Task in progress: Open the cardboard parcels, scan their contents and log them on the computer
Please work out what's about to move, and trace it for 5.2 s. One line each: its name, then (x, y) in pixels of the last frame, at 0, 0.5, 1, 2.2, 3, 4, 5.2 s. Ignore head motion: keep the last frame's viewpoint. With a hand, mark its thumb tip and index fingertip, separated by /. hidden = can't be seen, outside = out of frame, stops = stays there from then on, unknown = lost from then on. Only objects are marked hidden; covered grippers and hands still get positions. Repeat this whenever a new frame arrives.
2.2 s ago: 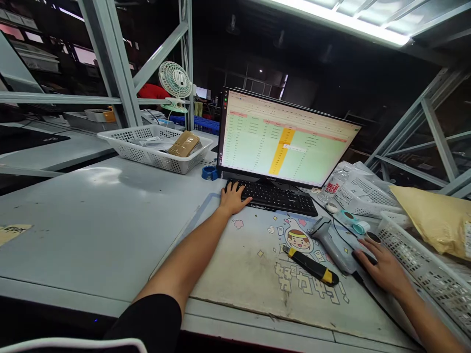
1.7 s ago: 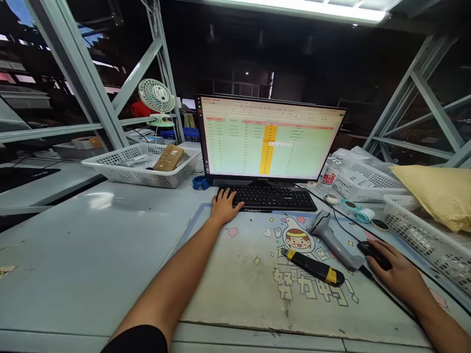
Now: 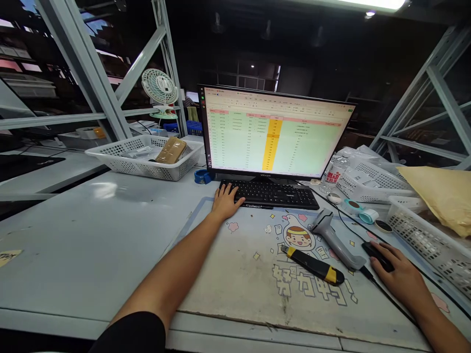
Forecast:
left hand: (243, 197)/(236, 187) (243, 198)/(237, 187) (243, 197)/(236, 187) (240, 202)/(234, 190) (237, 203)/(234, 192) stops

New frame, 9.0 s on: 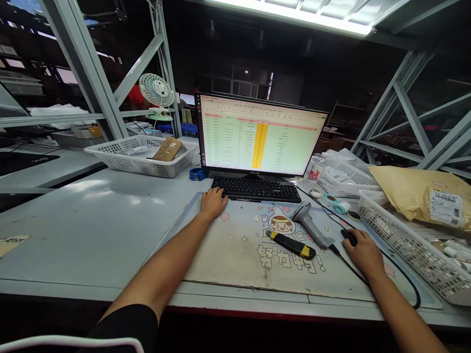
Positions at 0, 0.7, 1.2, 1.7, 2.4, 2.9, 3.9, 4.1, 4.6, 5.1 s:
right hand: (347, 237)/(347, 231) (347, 237)/(347, 232) (347, 238)/(347, 232) (347, 238)/(347, 232) (347, 238)/(347, 232) (346, 238)/(347, 232) (345, 237)/(348, 230) (346, 236)/(348, 229) (346, 235)/(347, 231) (346, 230)/(353, 224)

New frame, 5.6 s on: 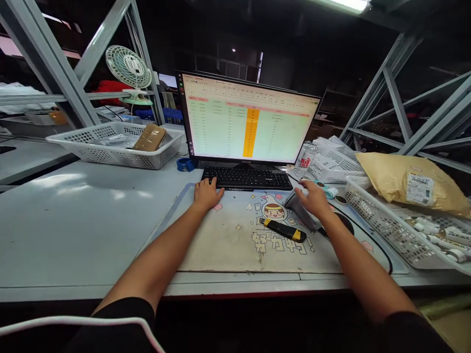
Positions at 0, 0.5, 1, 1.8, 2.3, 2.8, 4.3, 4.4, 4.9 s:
black computer mouse: (346, 225) (346, 225) (339, 220) (339, 222) (339, 222) (339, 222) (333, 223) stops
right hand: (295, 187)/(298, 183) (264, 185)/(267, 178) (336, 213)/(336, 206) (335, 225)/(333, 214) (335, 224)/(333, 214) (335, 224)/(332, 214) (330, 225)/(330, 215) stops

